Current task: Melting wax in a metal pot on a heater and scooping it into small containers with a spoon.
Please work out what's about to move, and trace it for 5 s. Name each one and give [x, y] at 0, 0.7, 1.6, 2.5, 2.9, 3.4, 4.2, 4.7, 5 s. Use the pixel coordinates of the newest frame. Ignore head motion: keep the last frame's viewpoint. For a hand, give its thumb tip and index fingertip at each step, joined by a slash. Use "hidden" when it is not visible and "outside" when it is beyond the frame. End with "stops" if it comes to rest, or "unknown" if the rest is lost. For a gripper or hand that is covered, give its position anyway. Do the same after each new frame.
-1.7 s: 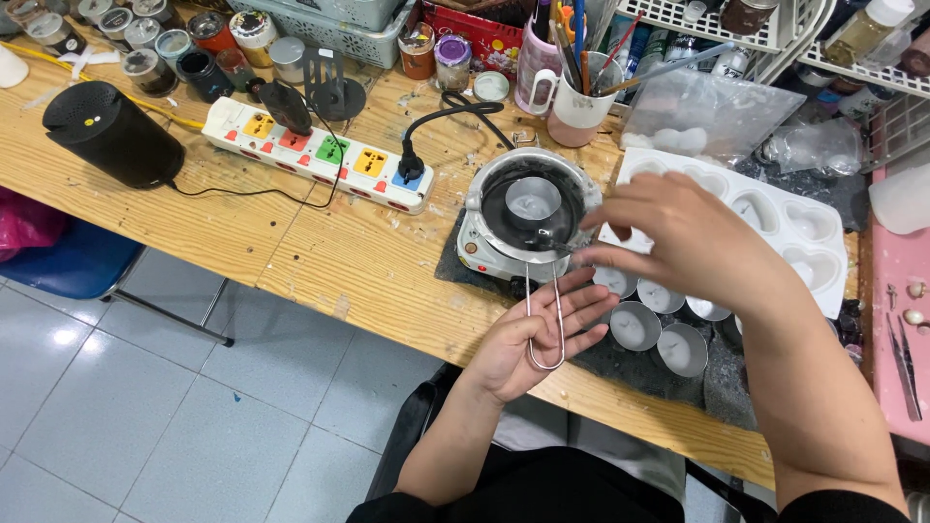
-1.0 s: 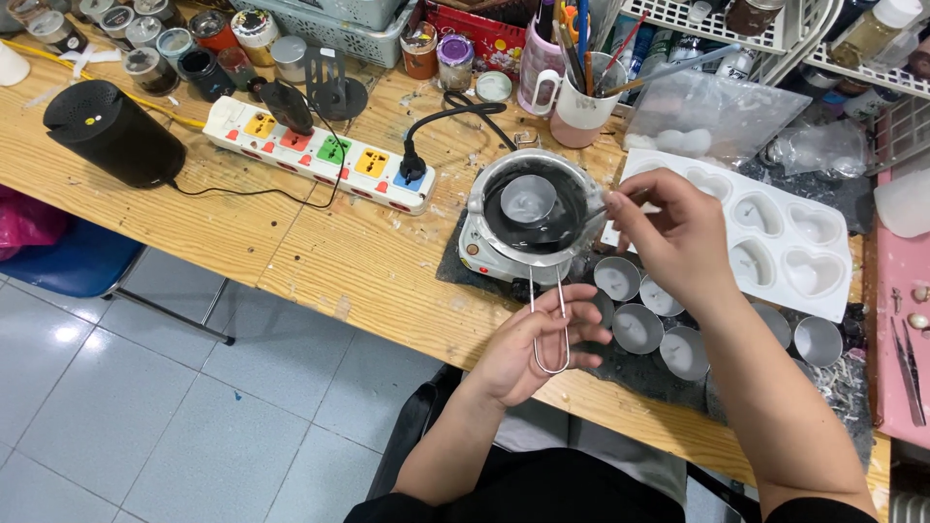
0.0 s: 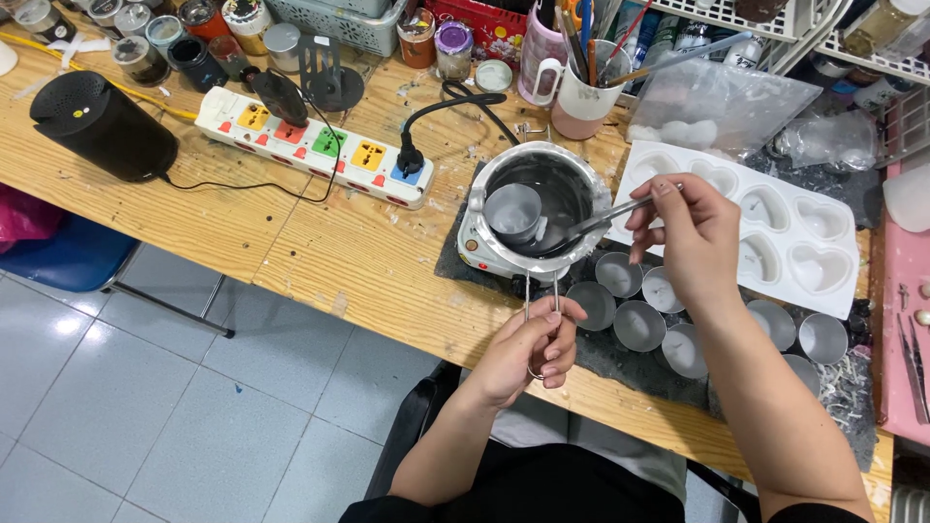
metal spoon: [599, 221] [594, 201] [597, 202] [605, 197] [597, 203] [608, 214] [601, 219] [609, 228] [590, 218]
small aluminium tealight cup: [513, 211] [519, 221] [527, 229] [511, 208] [515, 222] [515, 214] [516, 204] [517, 206] [521, 189]
right hand: [660, 182]/[637, 198] [624, 206]/[616, 202] [643, 207]/[632, 212] [667, 171]/[648, 181] [643, 188]/[627, 192] [679, 177]/[658, 190] [648, 201]/[631, 208] [685, 219]/[667, 222] [650, 214]/[632, 220]

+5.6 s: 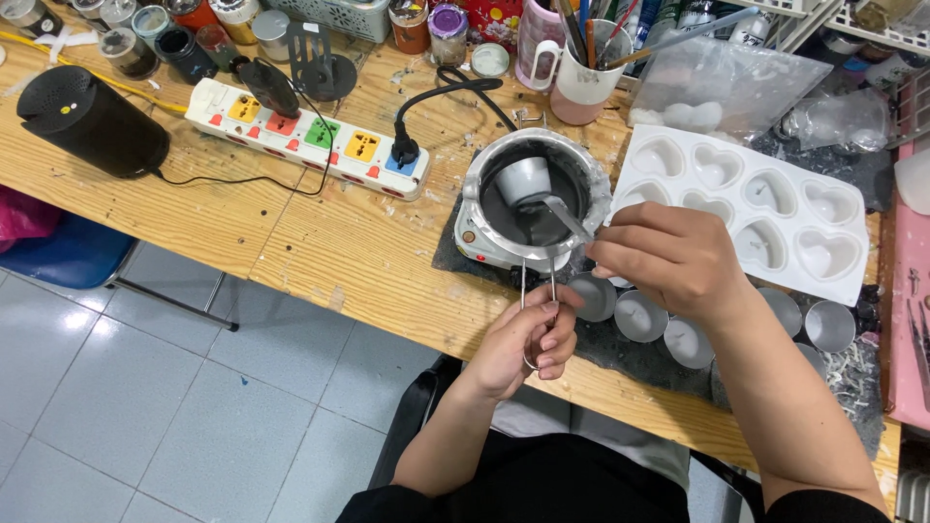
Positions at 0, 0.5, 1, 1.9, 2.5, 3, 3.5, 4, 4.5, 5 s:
metal spoon: [567, 218] [577, 211] [569, 212] [577, 202] [566, 219] [589, 212] [595, 203] [595, 204] [575, 196] [576, 202]
small aluminium tealight cup: [523, 182] [515, 186] [506, 177] [524, 169] [514, 175] [512, 200] [509, 204] [504, 189] [523, 187] [536, 204]
right hand: [592, 263]/[591, 243] [599, 263]/[604, 244] [593, 271]/[597, 249] [606, 237]/[615, 227] [594, 275]/[596, 261] [607, 234]/[611, 230] [647, 162]/[626, 180] [645, 188]/[633, 194] [606, 234]/[616, 222] [610, 230]/[621, 222]

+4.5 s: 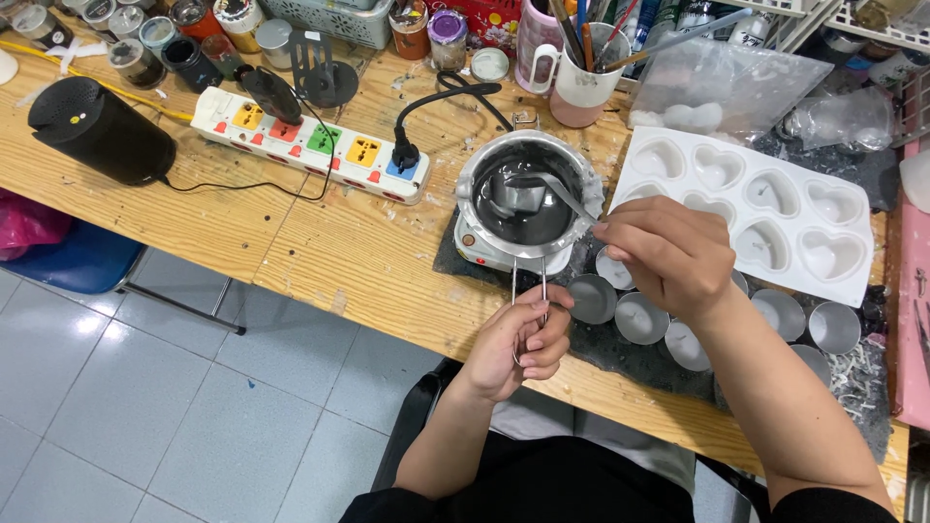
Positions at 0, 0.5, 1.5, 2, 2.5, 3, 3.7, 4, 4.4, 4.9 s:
metal spoon: [570, 199] [571, 204] [536, 217] [555, 236] [524, 186] [538, 136] [523, 175] [562, 201] [589, 229] [594, 223]
small aluminium tealight cup: [519, 190] [532, 207] [535, 183] [533, 185] [538, 191] [545, 204] [550, 195] [542, 195] [534, 200] [534, 200]
right hand: [601, 236]/[611, 224] [605, 232]/[615, 224] [551, 236]/[554, 222] [572, 264]/[576, 256] [540, 213]/[545, 199] [554, 88]/[550, 104] [523, 134]/[526, 147] [605, 177]/[593, 186] [684, 227]/[658, 229] [696, 204]/[669, 214]

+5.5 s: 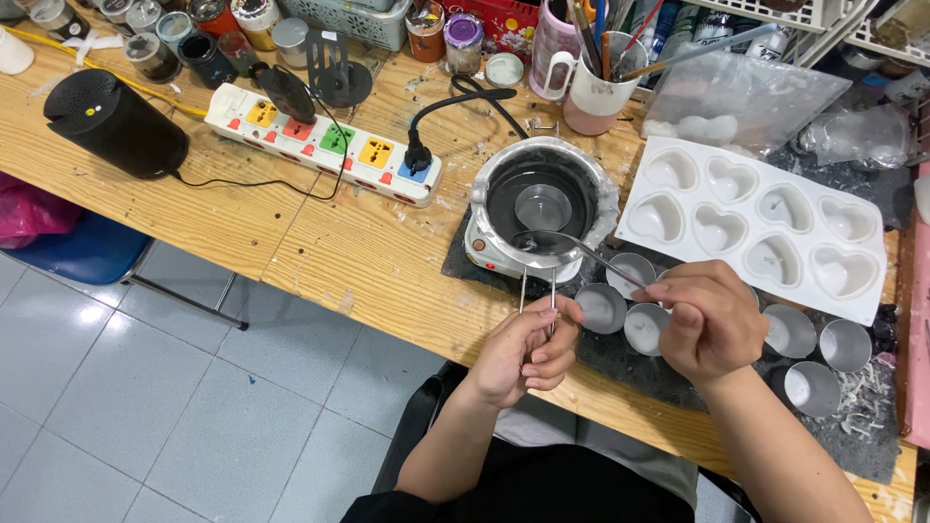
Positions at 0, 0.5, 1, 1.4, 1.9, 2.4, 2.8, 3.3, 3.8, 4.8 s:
metal spoon: [596, 257] [604, 236] [604, 230] [604, 229] [603, 227] [630, 220] [596, 227] [595, 217] [627, 208] [592, 236]
small aluminium tealight cup: [542, 209] [542, 209] [542, 209] [542, 209] [542, 209] [542, 209] [542, 209] [542, 209] [542, 209] [549, 189]
right hand: [680, 295]/[664, 283] [697, 232]/[673, 239] [703, 203]/[675, 217] [705, 199]/[676, 215] [704, 210]/[678, 222] [735, 215]/[707, 220] [667, 215]/[649, 222] [694, 183]/[664, 200] [732, 200]/[708, 207] [676, 220]/[655, 229]

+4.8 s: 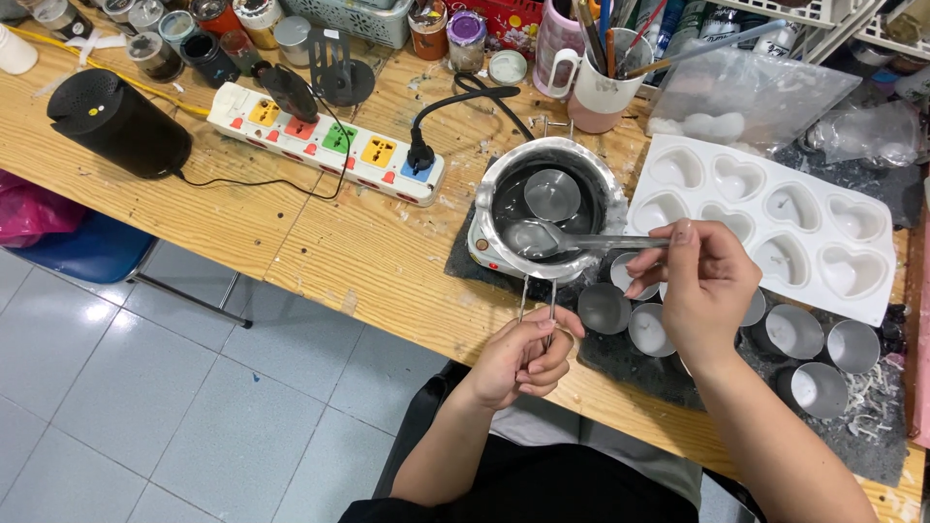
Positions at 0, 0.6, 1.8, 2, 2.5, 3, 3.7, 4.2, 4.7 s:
metal spoon: [596, 243] [595, 256] [598, 236] [610, 236] [654, 243] [782, 277] outside outside [719, 245]
small round metal wick tab: [532, 253] [532, 254] [518, 245] [526, 243] [559, 245] [675, 248] [897, 377] hidden hidden
left hand: [549, 321]/[575, 335] [550, 322]/[575, 332] [557, 313]/[587, 321] [558, 313]/[588, 320] [560, 315]/[590, 319] [558, 308]/[585, 312] [541, 301]/[565, 308] [543, 304]/[569, 309] [545, 312]/[571, 324]
right hand: [682, 228]/[659, 237] [688, 279]/[666, 274] [698, 211]/[668, 224] [713, 213]/[686, 223] [767, 227]/[736, 241] outside/[883, 307] outside outside [844, 305]/[815, 303]

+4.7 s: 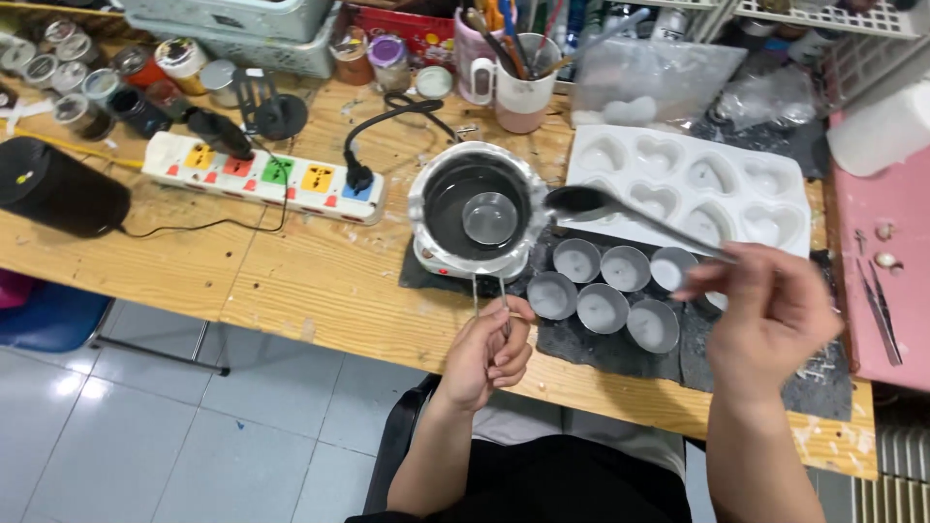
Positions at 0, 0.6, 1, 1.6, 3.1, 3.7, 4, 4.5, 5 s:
metal spoon: [642, 219] [511, 212] [485, 231] [478, 221] [496, 223] [530, 214] [521, 207] [515, 215] [519, 216]
small aluminium tealight cup: [490, 219] [486, 213] [471, 214] [458, 206] [481, 226] [473, 226] [467, 222] stops
right hand: [755, 257]/[732, 260] [537, 242]/[540, 231] [512, 271]/[501, 248] [515, 263]/[498, 243] [530, 257]/[520, 244] [561, 198]/[547, 203] [575, 195]/[555, 200] [546, 206]/[533, 208] [576, 190]/[554, 203]

